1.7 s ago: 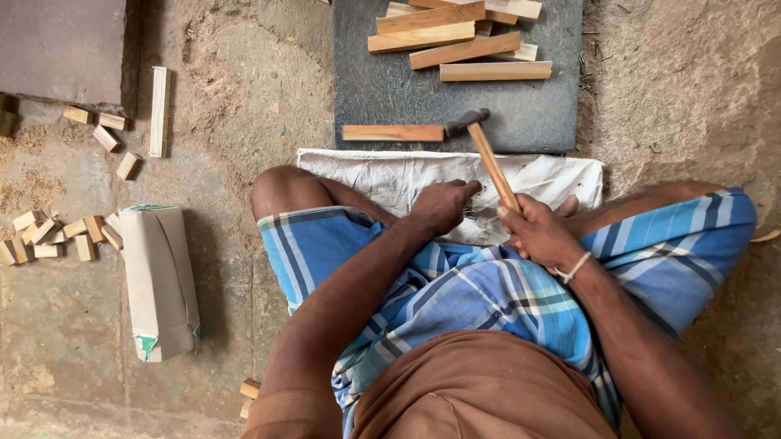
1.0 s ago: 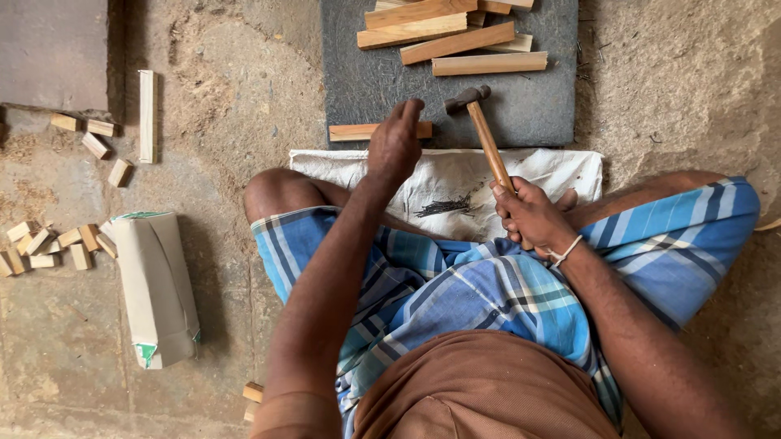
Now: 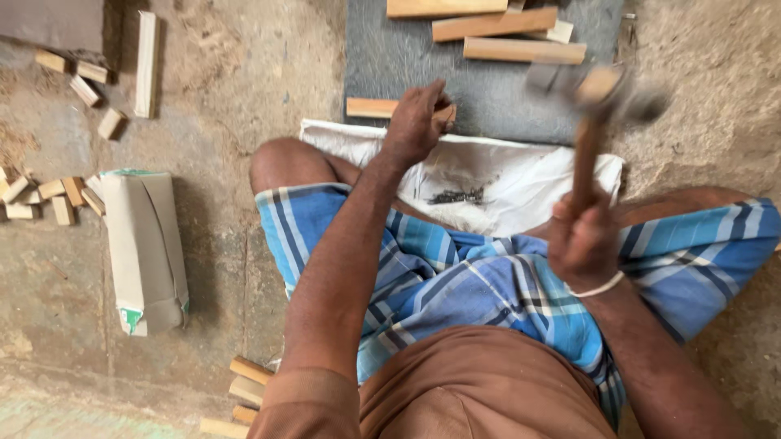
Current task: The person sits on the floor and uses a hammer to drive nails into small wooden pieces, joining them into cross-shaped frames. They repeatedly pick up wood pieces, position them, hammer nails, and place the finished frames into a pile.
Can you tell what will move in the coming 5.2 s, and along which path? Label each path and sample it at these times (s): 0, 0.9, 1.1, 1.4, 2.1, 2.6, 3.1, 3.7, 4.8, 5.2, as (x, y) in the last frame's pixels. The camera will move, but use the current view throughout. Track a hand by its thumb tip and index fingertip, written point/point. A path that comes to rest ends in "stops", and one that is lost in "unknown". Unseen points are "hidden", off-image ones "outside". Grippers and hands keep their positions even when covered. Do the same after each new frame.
hammer with wooden handle: (589, 134) (546, 173) (546, 173) (546, 173) (532, 151) (523, 144) (517, 113) (555, 100) (505, 136) (516, 132)
reddish wooden strip with pale streak: (400, 110) (221, 61) stops
pale tan wooden strip: (524, 51) (524, 54) (519, 70) (449, 79) (402, 99) stops
left hand: (445, 122)/(441, 81) (483, 204)/(491, 197) (483, 204)/(492, 199) (485, 204)/(490, 201) (421, 105)/(426, 96) (451, 101)/(445, 70) (448, 100)/(445, 74) (441, 98)/(441, 61) (454, 152)/(453, 134) (463, 178)/(468, 170)
right hand: (546, 203)/(568, 179) (573, 72)/(585, 33) (576, 79)/(568, 80) (503, 94)/(498, 90) (532, 205)/(544, 177) (521, 193)/(519, 205) (523, 181)/(538, 163) (547, 181)/(562, 164) (512, 184)/(512, 194) (514, 177)/(515, 190)

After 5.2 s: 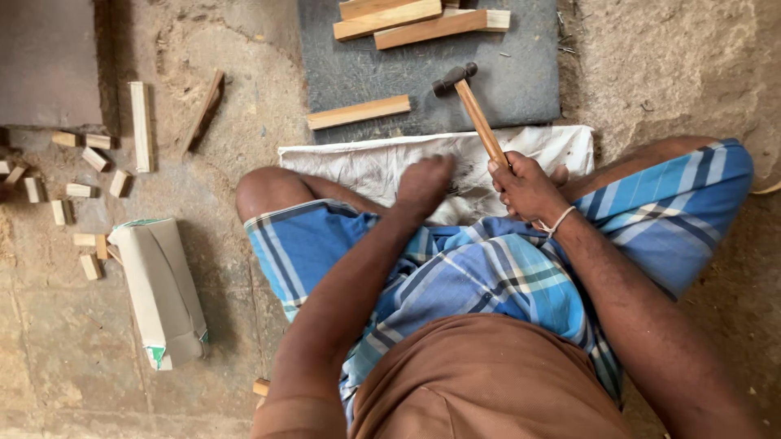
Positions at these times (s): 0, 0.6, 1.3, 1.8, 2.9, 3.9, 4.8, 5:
hammer with wooden handle: (480, 122) (480, 123) (484, 121) (482, 120) (482, 119) (498, 127) (471, 106) (459, 125)
left hand: (445, 175)/(449, 167) (438, 176)/(446, 166) (453, 191)/(462, 184) (454, 193)/(465, 183) (426, 160)/(433, 150) (438, 153)/(431, 141) (414, 109)/(402, 86) (412, 108)/(402, 85)
right hand: (488, 165)/(493, 178) (487, 165)/(494, 178) (489, 166)/(495, 179) (488, 167)/(496, 179) (489, 168)/(495, 177) (469, 205)/(465, 193) (496, 176)/(508, 169) (491, 176)/(505, 164)

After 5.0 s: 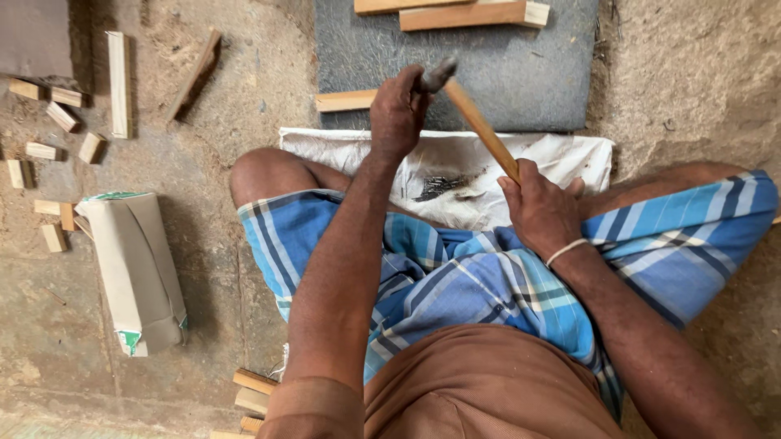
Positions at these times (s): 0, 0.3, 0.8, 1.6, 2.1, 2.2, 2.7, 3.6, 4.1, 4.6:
hammer with wooden handle: (478, 122) (560, 99) (539, 111) (557, 131) (557, 131) (557, 131) (547, 125) (498, 111) (500, 116) (475, 121)
pale tan wooden strip: (372, 99) (372, 99) (301, 101) (186, 25) stops
orange-brown wooden strip: (463, 16) (463, 16) (463, 16) (484, 37) (453, 64) (420, 93) (385, 92) (385, 92) (377, 94) (374, 93)
left hand: (425, 96)/(420, 70) (428, 103)/(409, 53) (358, 85)/(373, 66) (430, 71)/(433, 54) (403, 89)/(407, 76) (377, 90)/(381, 76) (452, 176)/(461, 171) (425, 114)/(425, 96) (419, 84)/(414, 63) (422, 87)/(417, 69)
right hand: (505, 179)/(520, 169) (548, 192)/(554, 173) (542, 180)/(540, 194) (547, 267)/(516, 256) outside (571, 284)/(588, 253) (532, 169)/(531, 154) (499, 163)/(495, 172) (496, 166)/(498, 180) (498, 176)/(514, 166)

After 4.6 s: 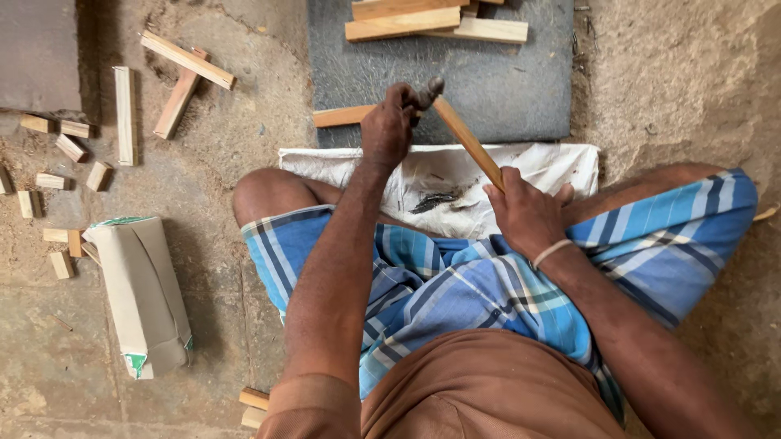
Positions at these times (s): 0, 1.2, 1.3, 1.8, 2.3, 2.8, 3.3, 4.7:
hammer with wooden handle: (464, 135) (484, 128) (472, 134) (487, 129) (486, 127) (476, 125) (465, 122) (510, 128)
orange-brown wooden strip: (365, 113) (375, 113) (375, 113) (375, 113) (367, 115) (363, 114) (365, 114) (160, 23)
yellowish wooden strip: (403, 23) (403, 23) (403, 23) (403, 23) (403, 23) (403, 23) (403, 23) (386, 92)
left hand: (413, 105)/(407, 89) (400, 137)/(405, 116) (429, 163)/(442, 151) (407, 122)/(412, 101) (407, 98)/(406, 84) (406, 104)/(407, 86) (403, 112)/(407, 83) (374, 110)/(381, 100)
right hand: (489, 186)/(504, 176) (493, 179)/(498, 192) (487, 185)/(493, 197) (493, 178)/(497, 192) (491, 180)/(497, 191) (497, 182)/(511, 174) (492, 185)/(503, 173) (502, 174)/(506, 185)

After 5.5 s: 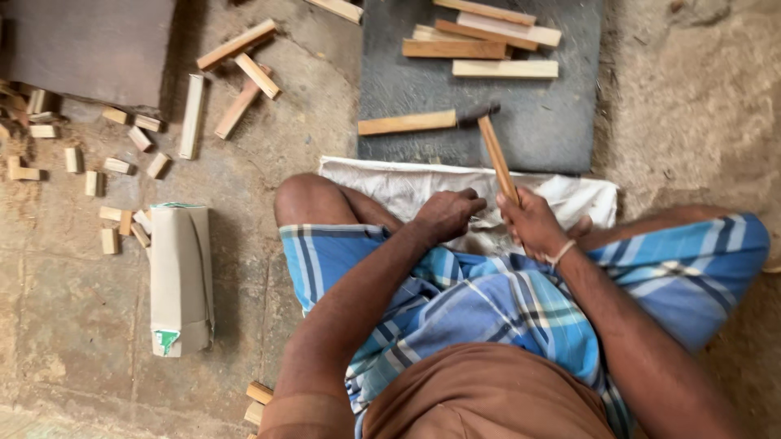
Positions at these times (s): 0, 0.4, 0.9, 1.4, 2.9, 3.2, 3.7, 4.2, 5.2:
hammer with wooden handle: (495, 156) (508, 156) (507, 160) (507, 157) (535, 191) (535, 191) (515, 164) (512, 163) (497, 149)
yellowish wooden strip: (406, 122) (406, 122) (406, 122) (402, 127) (426, 128) (417, 126) (417, 126) (417, 126) (403, 130)
left hand: (464, 217)/(479, 208) (464, 194)/(472, 186) (413, 129)/(418, 120) (445, 130)/(444, 111) (389, 126)/(365, 105) (452, 207)/(461, 199) (462, 218)/(472, 209) (456, 196)/(466, 188) (452, 131)/(446, 114)
right hand: (499, 196)/(499, 205) (505, 199)/(508, 211) (500, 202)/(503, 214) (506, 203)/(512, 214) outside/(624, 435) outside/(655, 422) (513, 211)/(514, 213) (508, 206)/(508, 206) (511, 201)/(524, 195)

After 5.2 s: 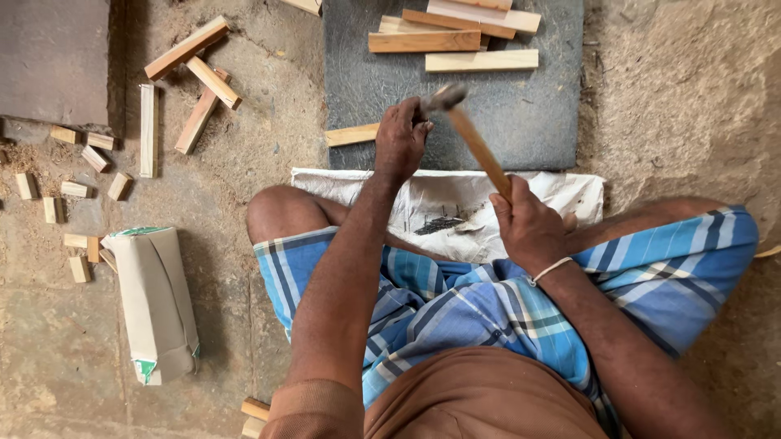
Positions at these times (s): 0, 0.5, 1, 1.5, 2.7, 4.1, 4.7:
hammer with wooden handle: (477, 144) (558, 148) (475, 141) (515, 155) (515, 147) (484, 141) (544, 160)
yellowish wooden strip: (376, 132) (376, 130) (376, 130) (185, 70) stops
brown wooden strip: (425, 41) (425, 41) (425, 41) (425, 41) (425, 41) (370, 140) (372, 138)
left hand: (429, 123)/(422, 106) (420, 135)/(406, 88) (424, 133)/(420, 95) (384, 69)/(383, 37) (454, 209)/(465, 204) (413, 123)/(410, 109) (403, 124)/(400, 92)
right hand: (494, 198)/(507, 190) (520, 199)/(532, 182) (499, 197)/(513, 191) (513, 207)/(516, 221) (511, 192)/(515, 207) (493, 199)/(502, 199) (511, 210)/(524, 191)

